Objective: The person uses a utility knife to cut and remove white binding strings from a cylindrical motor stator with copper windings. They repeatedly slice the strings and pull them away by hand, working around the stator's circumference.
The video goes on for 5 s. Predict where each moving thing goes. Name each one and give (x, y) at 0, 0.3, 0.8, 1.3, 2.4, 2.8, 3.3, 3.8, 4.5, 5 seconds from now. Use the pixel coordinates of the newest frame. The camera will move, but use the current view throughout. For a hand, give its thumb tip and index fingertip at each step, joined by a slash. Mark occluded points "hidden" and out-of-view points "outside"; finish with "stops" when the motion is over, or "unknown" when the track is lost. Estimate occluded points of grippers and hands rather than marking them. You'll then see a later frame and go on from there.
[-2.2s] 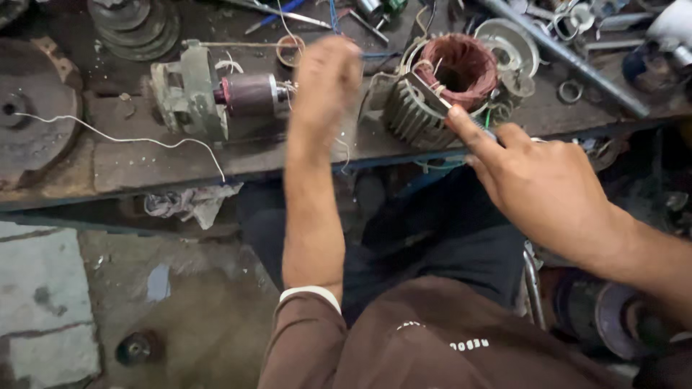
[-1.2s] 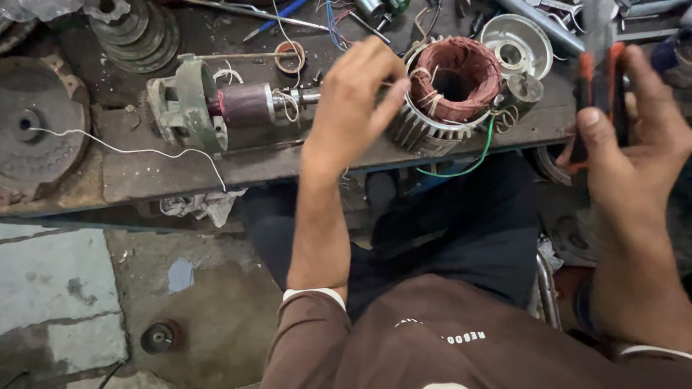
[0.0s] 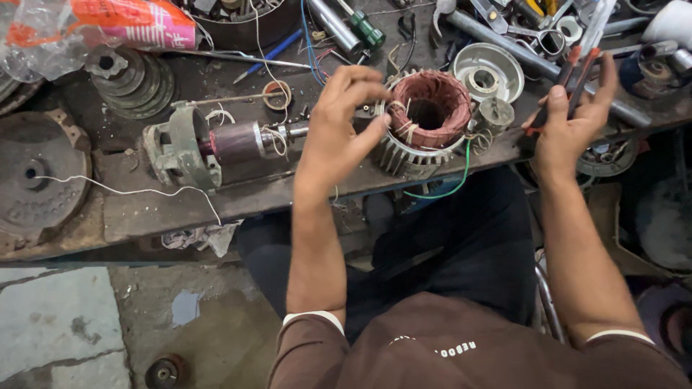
orange and black utility knife: (575, 73) (563, 75) (567, 78) (568, 74) (567, 74) (566, 74) (560, 82) (562, 80) (447, 125) (424, 124)
left hand: (387, 120)/(386, 96) (411, 148)/(401, 74) (415, 173)/(417, 99) (388, 125)/(381, 114) (388, 119)/(384, 110) (390, 119)/(384, 114) (387, 124)/(382, 118) (386, 121)/(377, 115) (385, 110)/(379, 107) (398, 115)/(363, 127)
right hand: (557, 92)/(609, 61) (542, 99)/(592, 66) (541, 93)/(585, 67) (541, 94)/(587, 68) (542, 95)/(584, 68) (541, 93)/(582, 69) (540, 96)/(582, 73) (537, 99)/(577, 76) (474, 159)/(445, 114) (462, 168)/(418, 129)

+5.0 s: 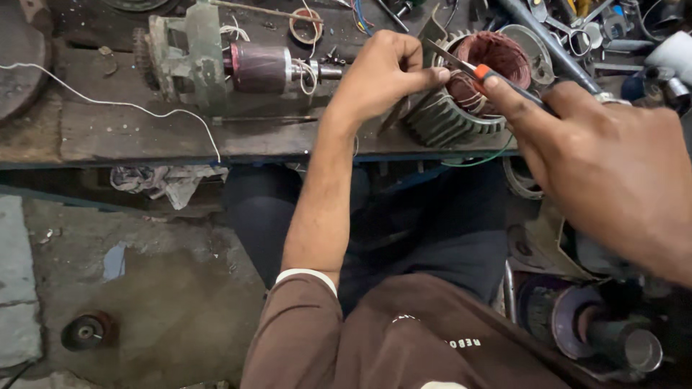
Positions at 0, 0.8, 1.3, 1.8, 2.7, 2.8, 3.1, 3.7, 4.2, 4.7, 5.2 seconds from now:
orange and black utility knife: (495, 82) (523, 97) (511, 92) (513, 100) (506, 97) (514, 102) (504, 90) (514, 103) (511, 104) (515, 71) (563, 31)
finned motor stator with copper windings: (471, 89) (475, 91) (474, 92) (473, 97) (478, 96) (477, 96) (474, 95) (480, 95) (477, 101) (478, 102) (492, 72)
left hand: (444, 76)/(402, 82) (450, 79)/(391, 89) (449, 79)/(398, 87) (448, 80)/(396, 89) (449, 82)/(394, 87) (450, 80)/(395, 86) (447, 71)/(396, 84) (445, 81)/(388, 84) (444, 85)/(389, 84) (450, 84)/(395, 83) (455, 72)/(451, 63)
right hand: (521, 138)/(489, 86) (537, 133)/(510, 90) (539, 125)/(514, 82) (539, 144)/(518, 102) (535, 145)/(515, 99) (541, 148)/(518, 106) (535, 148)/(519, 102) (526, 144)/(512, 94) (535, 155)/(524, 110) (533, 104)/(528, 66) (583, 8)/(573, 4)

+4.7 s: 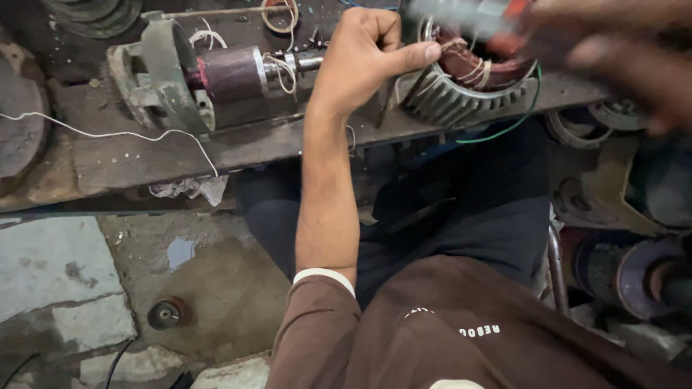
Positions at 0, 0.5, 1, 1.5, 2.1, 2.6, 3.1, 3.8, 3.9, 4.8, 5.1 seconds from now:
orange and black utility knife: (508, 24) outside outside outside outside (544, 55) (526, 63) (525, 62) (520, 65) (520, 65) (503, 61)
finned motor stator with copper windings: (474, 67) (479, 31) (483, 9) (476, 29) (468, 37) (461, 45) (464, 41) (461, 46) stops
left hand: (437, 52)/(377, 61) (435, 40)/(428, 30) (428, 38)/(426, 19) (424, 50)/(417, 37) (427, 38)/(417, 28) (431, 42)/(419, 31) (429, 38)/(417, 31) (428, 42)/(417, 34) (428, 41)/(418, 32) (430, 44)/(425, 32) (425, 65)/(428, 40)
right hand: (535, 61)/(524, 15) outside outside outside outside (582, 102)/(557, 42) (563, 116)/(533, 61) (581, 124)/(521, 65) (574, 135)/(515, 74) (559, 136)/(510, 74) (552, 128)/(501, 73)

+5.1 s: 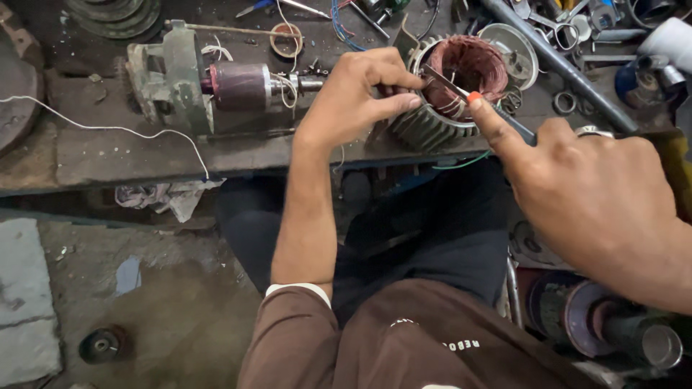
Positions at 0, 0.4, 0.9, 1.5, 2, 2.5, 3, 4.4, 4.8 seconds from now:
orange and black utility knife: (484, 106) (467, 94) (491, 105) (468, 83) (484, 90) (489, 95) hidden hidden hidden
finned motor stator with copper windings: (448, 93) (457, 92) (459, 88) (455, 88) (454, 93) (455, 96) (452, 95) (470, 67) (467, 74)
left hand: (417, 102)/(420, 82) (410, 104)/(427, 84) (409, 104)/(430, 82) (407, 103)/(428, 83) (403, 101)/(421, 78) (404, 105)/(424, 84) (413, 80)/(416, 63) (426, 74)/(422, 62) (426, 80)/(426, 70)
right hand: (523, 166)/(483, 115) (521, 147)/(466, 89) (536, 163)/(482, 101) (497, 133)/(472, 81) (509, 142)/(482, 90) (528, 159)/(484, 101) (574, 77)/(569, 60) (522, 21)/(510, 33) (526, 13)/(515, 25)

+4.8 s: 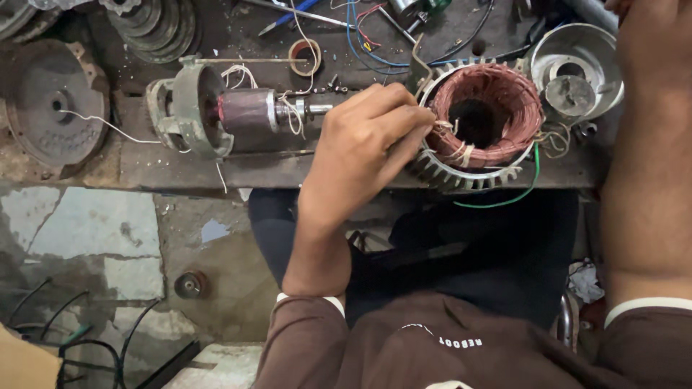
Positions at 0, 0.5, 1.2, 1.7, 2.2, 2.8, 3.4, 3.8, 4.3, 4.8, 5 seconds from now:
orange and black utility knife: hidden outside (480, 191) (484, 190) (488, 187) (458, 174) (455, 169) (467, 174) (466, 191) (472, 168) (470, 180)
finned motor stator with copper windings: (479, 125) (455, 146) (438, 148) (446, 146) stops
left hand: (430, 128)/(429, 118) (419, 138)/(403, 128) (421, 127)/(409, 119) (419, 125)/(409, 121) (421, 126)/(408, 126) (423, 125)/(406, 126) (422, 131)/(410, 125) (418, 130)/(408, 126) stops
right hand: (635, 0)/(617, 16) (664, 110)/(680, 70) (506, 252)/(491, 188) (507, 247)/(494, 184) (516, 246)/(499, 179) (486, 239)/(455, 184) (482, 234)/(447, 174) (494, 245)/(457, 182) (476, 253)/(454, 190) (503, 252)/(474, 183) (499, 250)/(467, 181)

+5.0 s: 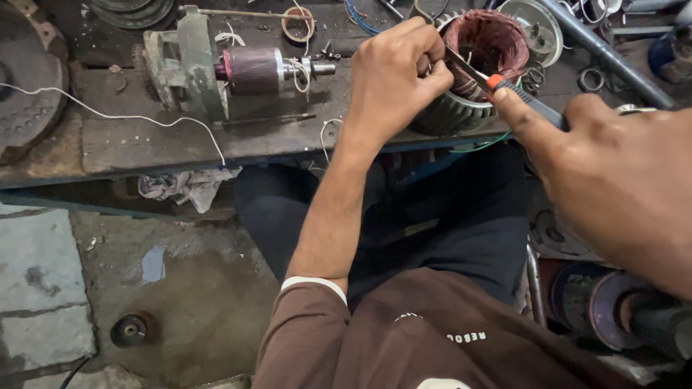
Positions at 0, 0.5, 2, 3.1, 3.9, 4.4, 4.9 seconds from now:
orange and black utility knife: (505, 91) (499, 83) (617, 76) (563, 80) (564, 71) (559, 67) (558, 68)
finned motor stator with copper windings: (471, 71) (479, 71) (487, 70) (478, 69) (479, 67) (487, 60) (484, 64)
left hand: (442, 65)/(431, 60) (448, 67)/(434, 64) (455, 67)/(452, 58) (445, 60)/(469, 33) (449, 62)/(464, 47) (473, 44)/(469, 36) (447, 96)/(445, 75)
right hand: (537, 147)/(501, 93) (562, 154)/(502, 93) (642, 116)/(649, 59) (575, 96)/(578, 67) (554, 86)/(574, 53) (551, 85)/(567, 56) (549, 87)/(565, 58)

